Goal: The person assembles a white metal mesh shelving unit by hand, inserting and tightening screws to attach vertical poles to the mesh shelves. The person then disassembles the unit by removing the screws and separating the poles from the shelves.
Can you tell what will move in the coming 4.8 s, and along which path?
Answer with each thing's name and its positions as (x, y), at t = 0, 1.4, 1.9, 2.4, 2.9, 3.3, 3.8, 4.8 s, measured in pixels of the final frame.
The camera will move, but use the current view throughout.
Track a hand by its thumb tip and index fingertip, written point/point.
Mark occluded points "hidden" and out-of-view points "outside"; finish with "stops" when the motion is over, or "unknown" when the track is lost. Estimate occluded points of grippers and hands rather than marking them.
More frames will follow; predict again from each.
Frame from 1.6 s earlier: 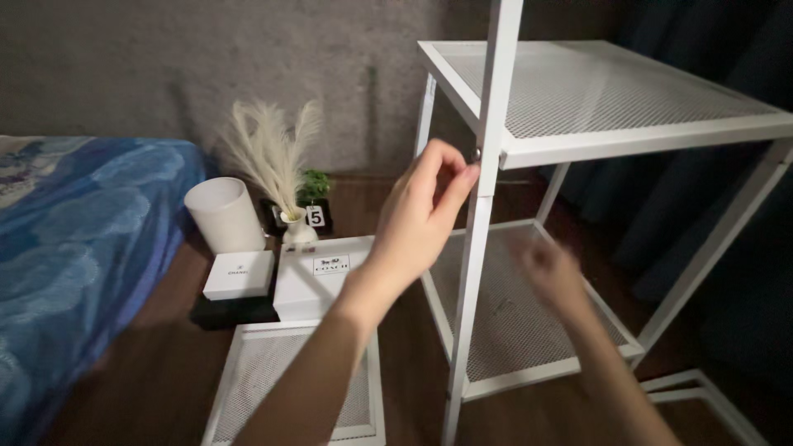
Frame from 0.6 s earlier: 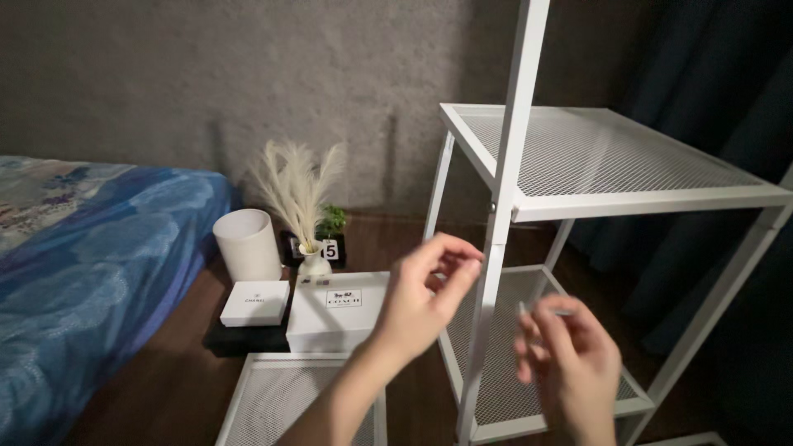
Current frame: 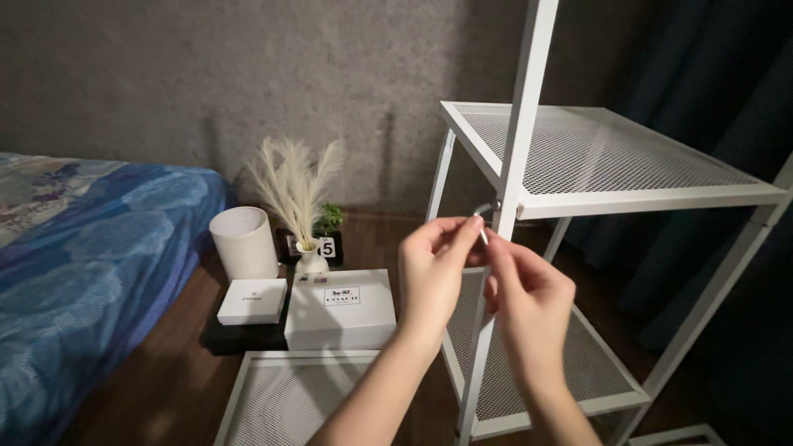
small metal Allen key: (481, 223) (484, 216) (484, 218) (477, 211) (479, 207) (473, 205) (478, 199) (490, 212)
left hand: (477, 221)/(481, 227) (488, 216)/(484, 211) (487, 213)/(486, 208) (482, 222)/(472, 221) (469, 203)/(469, 231) (472, 191)/(468, 202) (481, 191)/(475, 190) (490, 190)/(485, 213)
right hand: (499, 249)/(484, 246) (546, 208)/(525, 206) (543, 208)/(520, 209) (536, 205)/(509, 215) (534, 204)/(509, 212) (531, 204)/(511, 215) (532, 204)/(519, 215) (531, 204)/(516, 221)

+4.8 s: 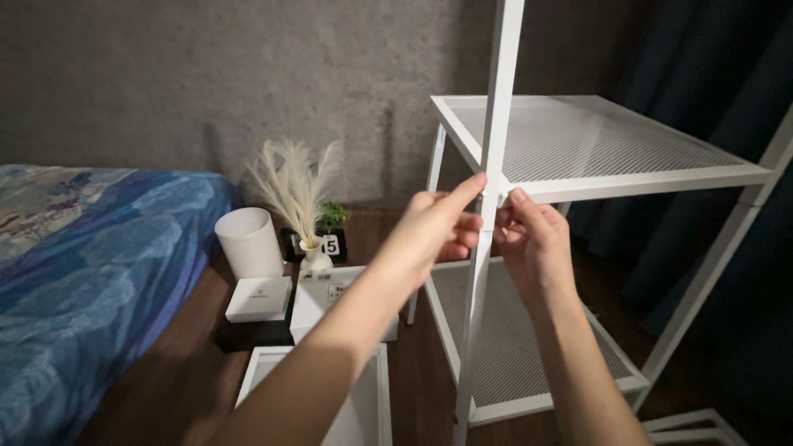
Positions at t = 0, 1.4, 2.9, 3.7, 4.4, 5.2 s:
white metal mesh shelving unit: (565, 250) (565, 250) (565, 250) (565, 250) (565, 250) (533, 228)
small metal Allen key: (478, 201) (440, 224) (456, 235) (440, 211) (515, 271) hidden
left hand: (477, 179)/(475, 202) (442, 233)/(451, 241) (458, 240)/(462, 249) (438, 216)/(452, 214) (525, 276)/(515, 268) (436, 247)/(434, 245)
right hand: (520, 192)/(506, 209) (517, 193)/(505, 200) (511, 196)/(496, 198) (522, 228)/(506, 223) (533, 267)/(506, 257) (654, 281)/(655, 284)

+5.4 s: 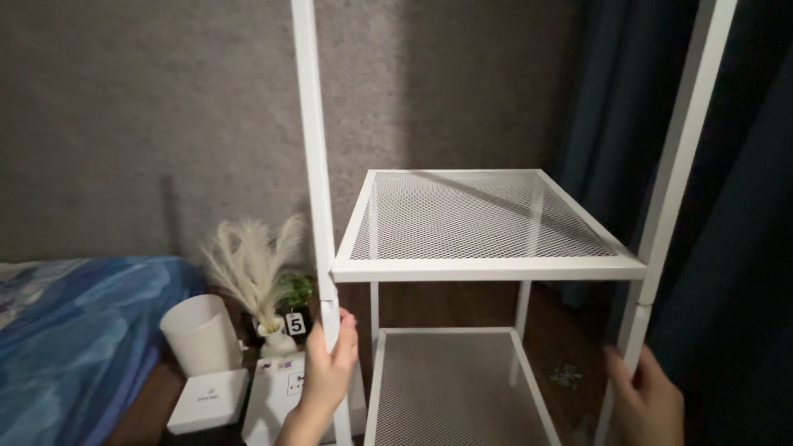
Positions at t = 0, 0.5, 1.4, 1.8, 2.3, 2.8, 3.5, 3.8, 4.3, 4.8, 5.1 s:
white metal pole: hidden hidden outside outside outside (740, 368) (507, 295) (448, 299) (444, 279) (490, 261) (496, 194)
white metal pole: hidden hidden outside outside outside (756, 386) (508, 330) (456, 321) (454, 306) (502, 281) (514, 215)
left hand: (350, 321)/(352, 324) (354, 318)/(357, 322) (401, 373)/(363, 366) outside outside/(503, 430) outside/(637, 386) (496, 388)/(500, 366) (459, 365)/(467, 344) (452, 360)/(461, 333) (467, 325)/(491, 316) (513, 247)/(527, 242)
right hand: (615, 355)/(618, 346) (621, 351)/(621, 348) outside outside outside (706, 365)/(724, 362) (531, 430)/(536, 432) outside/(506, 428) (558, 374)/(552, 347) (519, 290)/(512, 265) (558, 269)/(547, 255)

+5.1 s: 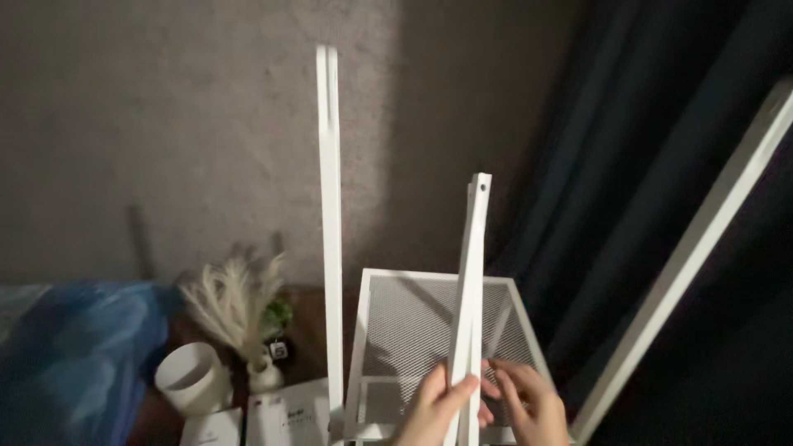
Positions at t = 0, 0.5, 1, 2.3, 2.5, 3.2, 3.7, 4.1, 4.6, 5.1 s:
white metal pole: (466, 328) (485, 290) (470, 279) (423, 250) (417, 251) (433, 283) (462, 360) (441, 376) stops
white metal pole: (476, 347) (514, 273) (541, 255) (584, 244) (595, 240) (583, 243) (595, 273) (607, 278) (612, 310) (535, 370)
left hand: (471, 380)/(482, 369) (497, 312)/(502, 305) (492, 294)/(497, 279) (440, 259)/(437, 270) (437, 252)/(435, 263) (450, 282)/(447, 291) (471, 363)/(466, 362) (476, 370)/(457, 366) (484, 366)/(469, 379) (487, 376)/(474, 388)
right hand: (501, 379)/(496, 364) (503, 284)/(492, 290) (537, 248)/(528, 251) (574, 236)/(570, 242) (585, 233)/(578, 238) (573, 242)/(572, 243) (578, 274)/(578, 275) (588, 273)/(587, 277) (585, 306)/(586, 309) (519, 373)/(520, 366)

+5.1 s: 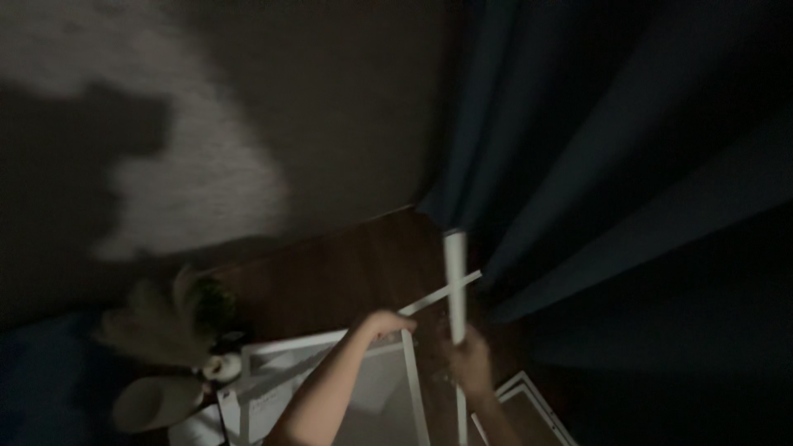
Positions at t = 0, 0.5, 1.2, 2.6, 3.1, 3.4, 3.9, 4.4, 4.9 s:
white metal pole: (375, 325) (374, 320) (369, 319) (354, 328) (354, 330) (352, 327) (355, 325) (344, 314) (350, 319)
white metal pole: (458, 337) (425, 323) (509, 263) (460, 251) (456, 246) (462, 247) (464, 249) (478, 249) (429, 248)
left hand: (417, 323)/(408, 325) (410, 316)/(387, 309) (403, 322)/(396, 317) (403, 318)/(376, 316) (404, 320)/(375, 327) (400, 324)/(377, 316) (399, 319)/(382, 308) (379, 318)/(370, 314) (393, 318)/(364, 315)
right hand: (443, 344)/(444, 331) (410, 330)/(410, 321) (498, 264)/(492, 260) (435, 270)/(438, 262) (432, 273)/(433, 260) (440, 276)/(434, 243) (446, 281)/(429, 256) (461, 277)/(450, 252) (426, 286)/(415, 256)

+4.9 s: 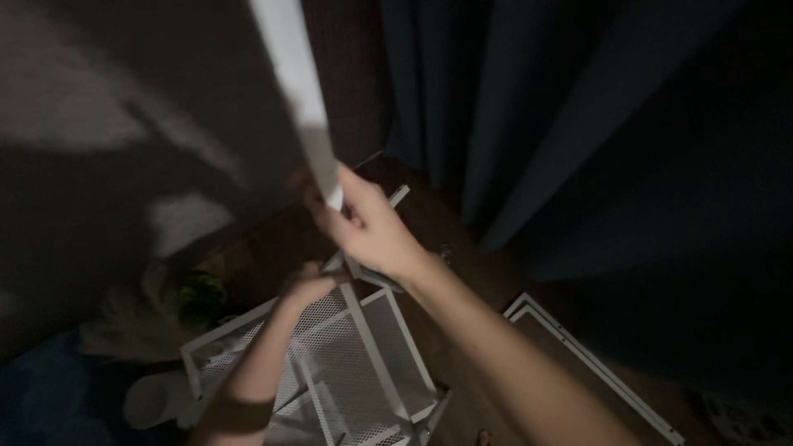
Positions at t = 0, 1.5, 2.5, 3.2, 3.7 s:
white metal pole: (326, 173) (280, 210) (301, 216) stops
left hand: (355, 272)/(331, 277) (359, 261)/(343, 239) (363, 274)/(342, 248) (364, 278)/(354, 270) (363, 281)/(355, 276)
right hand: (320, 212)/(298, 181) (281, 244)/(263, 239) (296, 247)/(280, 230) (389, 266)/(387, 253) (378, 237)/(368, 242)

